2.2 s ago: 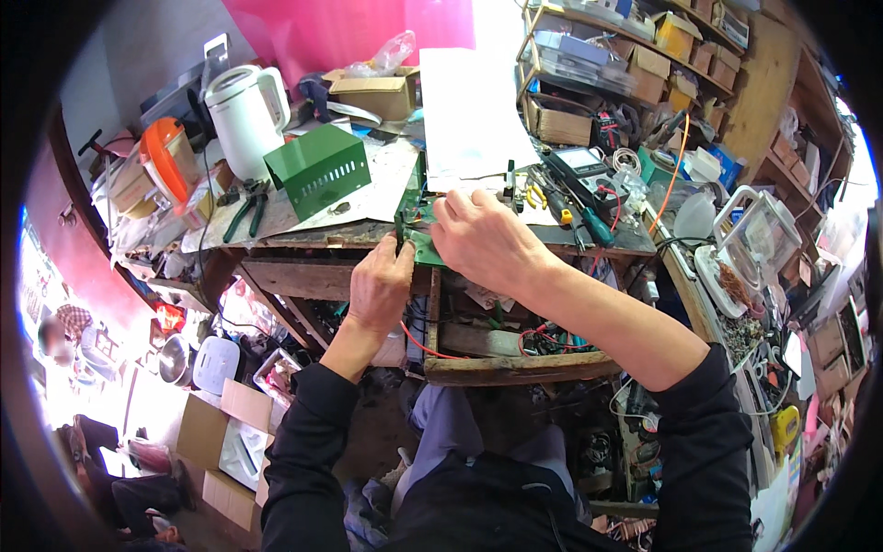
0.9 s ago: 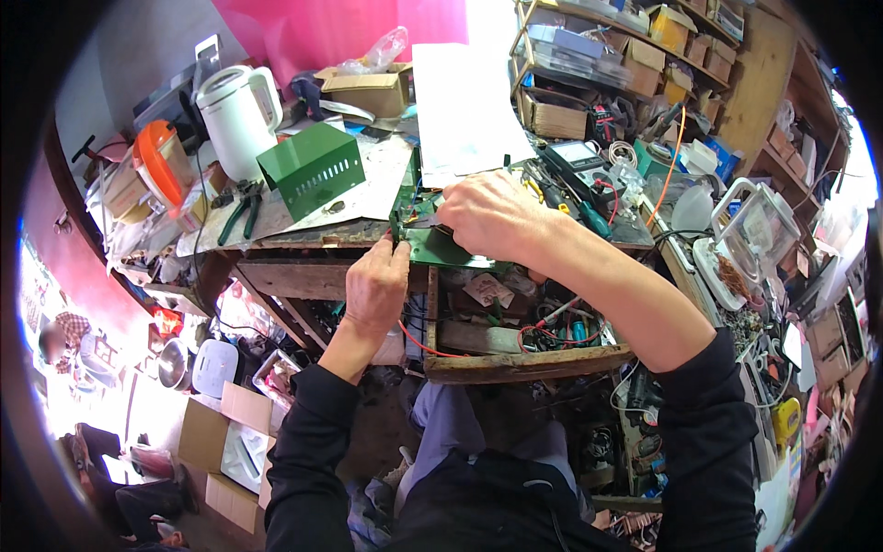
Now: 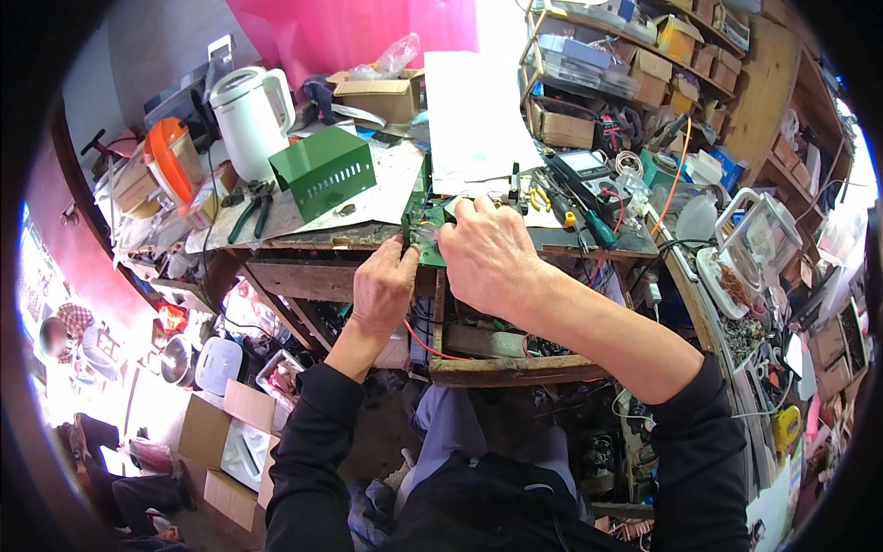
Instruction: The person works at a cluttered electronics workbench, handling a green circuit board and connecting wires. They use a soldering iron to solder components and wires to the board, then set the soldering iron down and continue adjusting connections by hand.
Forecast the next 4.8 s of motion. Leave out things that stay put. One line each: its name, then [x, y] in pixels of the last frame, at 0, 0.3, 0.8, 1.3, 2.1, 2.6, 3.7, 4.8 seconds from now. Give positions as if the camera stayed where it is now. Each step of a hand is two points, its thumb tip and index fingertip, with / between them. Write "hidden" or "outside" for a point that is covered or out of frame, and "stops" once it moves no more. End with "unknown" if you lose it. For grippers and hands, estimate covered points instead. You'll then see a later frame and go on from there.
left hand: [408, 263]/[413, 246] [409, 263]/[414, 246] [408, 264]/[414, 246] [410, 260]/[413, 245] [410, 259]/[412, 245] [408, 261]/[412, 244] [413, 255]/[399, 226] [407, 255]/[403, 239]
right hand: [463, 261]/[466, 248] [465, 258]/[467, 245] [460, 251]/[470, 247] [457, 252]/[472, 244] [468, 246]/[472, 241] [467, 245]/[475, 238] [474, 241]/[475, 236] [475, 241]/[474, 237]

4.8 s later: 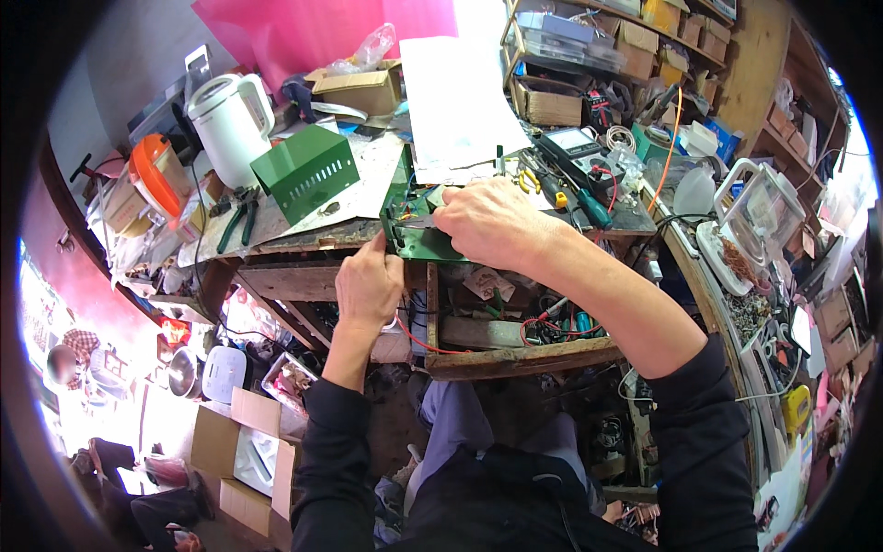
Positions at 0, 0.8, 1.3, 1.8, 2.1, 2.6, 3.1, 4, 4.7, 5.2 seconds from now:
left hand: [394, 250]/[390, 234] [381, 233]/[376, 241] [398, 242]/[381, 221] stops
right hand: [461, 231]/[462, 227] [461, 231]/[461, 226] [462, 232]/[462, 226] [459, 230]/[461, 227] [458, 229]/[462, 226] [463, 230]/[464, 225] [461, 230]/[466, 220] [461, 250]/[462, 235] [456, 235]/[459, 226] [454, 243]/[460, 235]

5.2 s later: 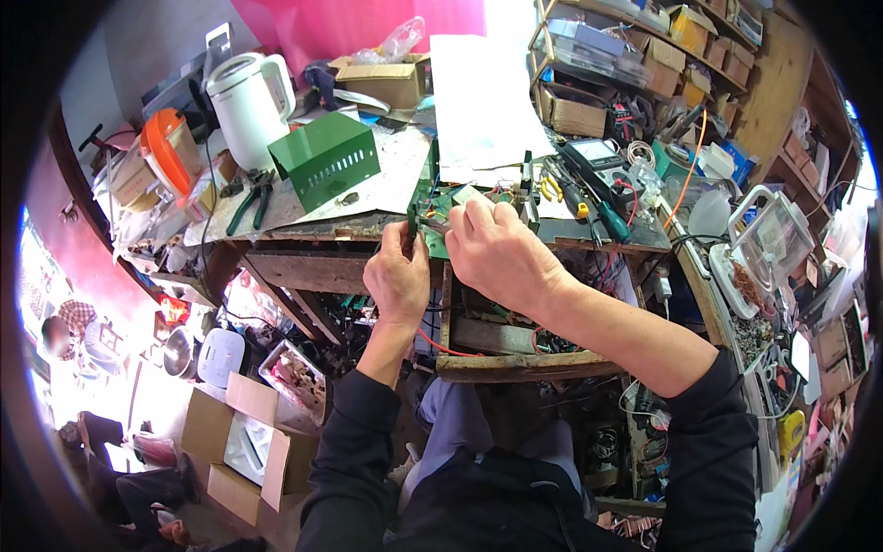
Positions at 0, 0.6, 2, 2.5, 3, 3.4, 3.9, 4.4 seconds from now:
needle-nose pliers: [441, 228] [458, 234] [459, 251] [448, 237] [451, 235] [454, 232] [455, 235] [457, 257]
left hand: [419, 233]/[410, 229] [416, 237]/[408, 216] [422, 238]/[416, 233] [418, 231]/[396, 219] [420, 230]/[409, 216] stops
right hand: [477, 245]/[484, 237] [489, 254]/[494, 251] [483, 267]/[488, 270] [473, 256]/[478, 253] [475, 250]/[480, 249] [479, 247]/[484, 246] [480, 252]/[484, 250] [465, 277]/[476, 275]

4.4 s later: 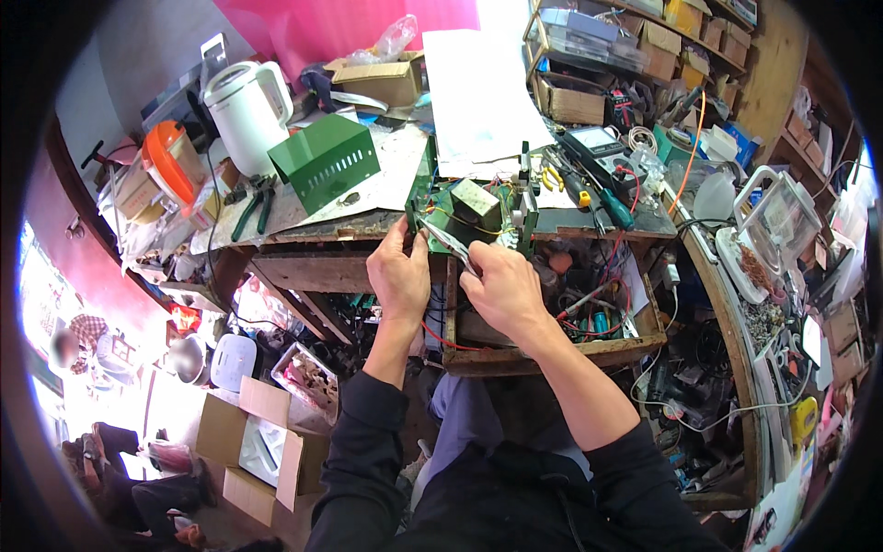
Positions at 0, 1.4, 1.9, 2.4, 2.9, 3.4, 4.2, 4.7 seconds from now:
needle-nose pliers: [459, 251] [452, 262] [450, 260] [461, 260] [458, 222] [450, 224] [451, 233] [449, 233]
right hand: [468, 271]/[479, 268] [450, 279]/[460, 282] [447, 273]/[458, 278] [459, 281]/[477, 287] [483, 240]/[488, 233] [477, 238]/[482, 232] [478, 256]/[483, 252] [477, 254]/[481, 249]

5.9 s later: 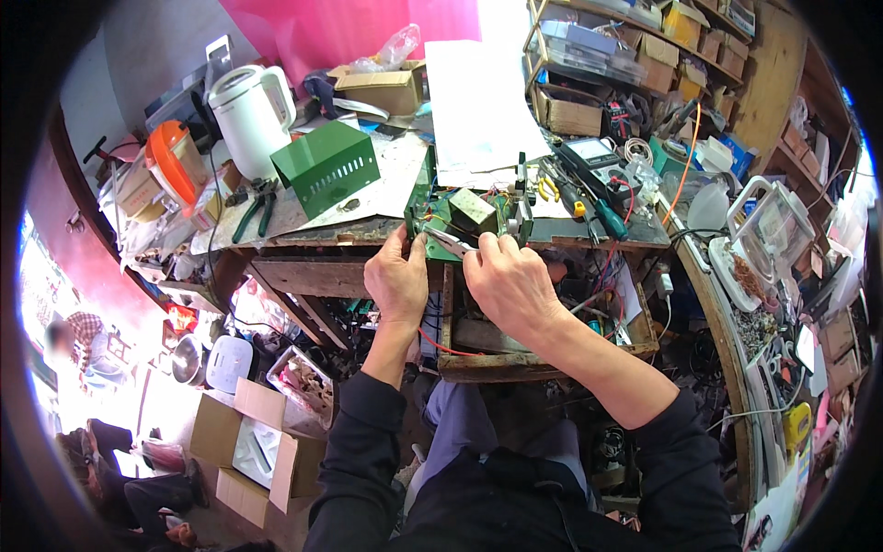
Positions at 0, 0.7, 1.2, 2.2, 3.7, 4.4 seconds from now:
needle-nose pliers: [458, 247] [541, 223] [591, 223] [562, 229] [557, 217] [557, 217]
left hand: [421, 236]/[410, 222] [425, 238]/[410, 223] [422, 260]/[396, 230] [522, 353]/[517, 342] [577, 381]/[560, 370] [577, 380]/[563, 369]
right hand: [482, 272]/[487, 269] [541, 254]/[555, 262] [584, 239]/[593, 244] [553, 257]/[562, 250] [645, 321]/[646, 319] [642, 317]/[646, 312]

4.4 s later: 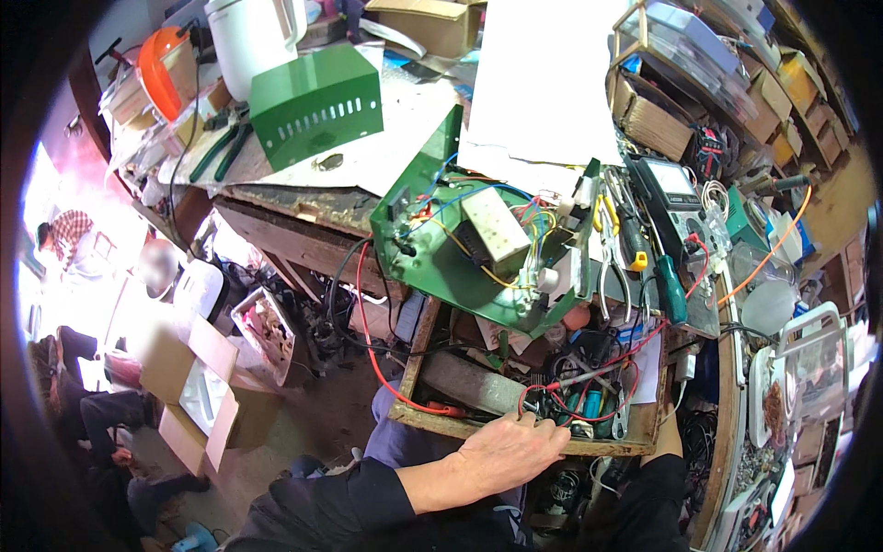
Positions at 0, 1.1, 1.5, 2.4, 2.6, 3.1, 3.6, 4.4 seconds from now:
blue spool of solder wire: hidden hidden [699, 412] [654, 472] [614, 466] [543, 407] [531, 379] [586, 359]
left hand: [553, 455]/[542, 439] [560, 453]/[548, 435] [562, 448]/[552, 429] [558, 450]/[546, 427] [560, 454]/[568, 420] [519, 418]/[530, 369] [498, 380]/[504, 361] [505, 428]/[515, 416]
right hand: [643, 366]/[648, 361] [698, 385]/[708, 385] [701, 411]/[709, 400] [660, 487]/[671, 470] [614, 488]/[625, 464] [524, 443]/[547, 392] [512, 402]/[527, 361] [600, 363]/[605, 335]

